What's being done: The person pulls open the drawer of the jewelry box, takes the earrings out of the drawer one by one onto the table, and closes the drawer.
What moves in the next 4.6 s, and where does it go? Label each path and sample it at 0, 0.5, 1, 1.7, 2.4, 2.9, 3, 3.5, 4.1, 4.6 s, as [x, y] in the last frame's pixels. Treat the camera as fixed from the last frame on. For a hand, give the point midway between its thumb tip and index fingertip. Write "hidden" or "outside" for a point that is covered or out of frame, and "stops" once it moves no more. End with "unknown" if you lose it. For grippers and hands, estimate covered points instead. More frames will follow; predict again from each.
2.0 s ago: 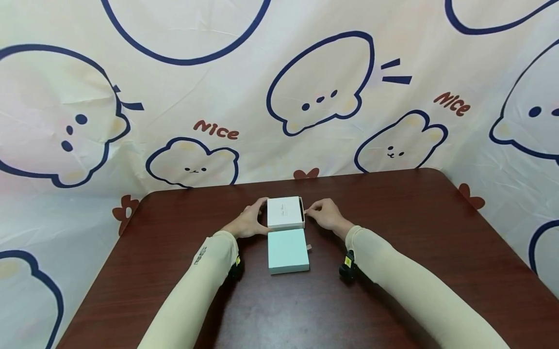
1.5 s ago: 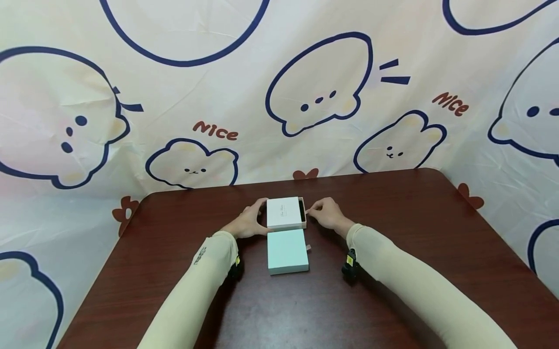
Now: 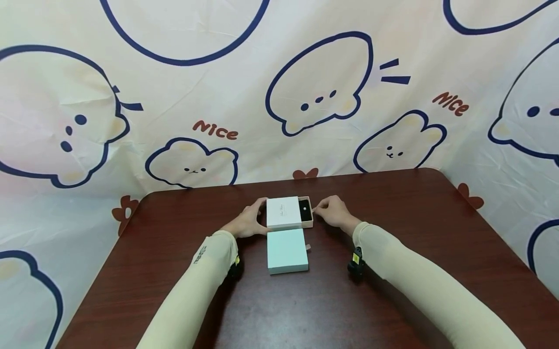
right hand: [309, 211] [311, 211] [313, 211] [315, 210] [316, 211] [320, 210] [320, 210] [322, 210] stops

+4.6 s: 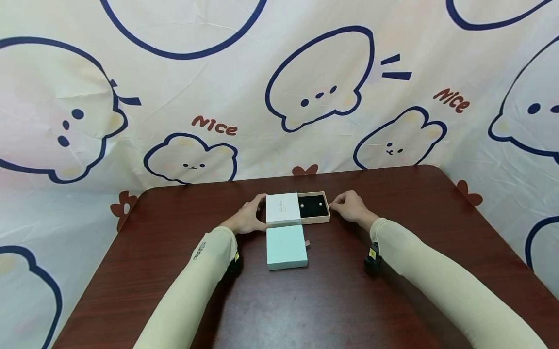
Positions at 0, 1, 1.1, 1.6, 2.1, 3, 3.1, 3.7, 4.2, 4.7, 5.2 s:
right hand: [326, 206] [329, 206] [329, 206] [329, 205] [331, 200] [324, 192] [323, 193] [314, 195] [307, 196] [303, 199] [301, 203]

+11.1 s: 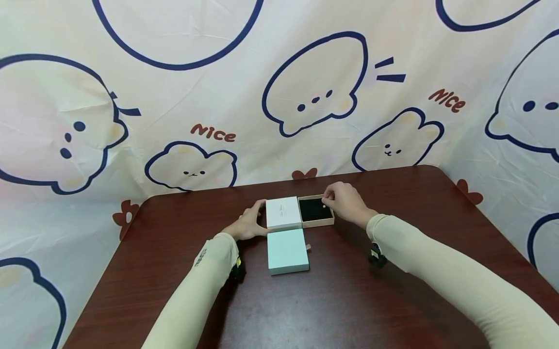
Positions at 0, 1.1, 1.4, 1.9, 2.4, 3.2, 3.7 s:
small pearl earring: [322, 200] [338, 196] [343, 195] [348, 197] [348, 198] [351, 201] [352, 202]
right hand: [317, 200] [334, 196] [339, 195] [345, 196] [344, 197] [348, 201] [350, 201]

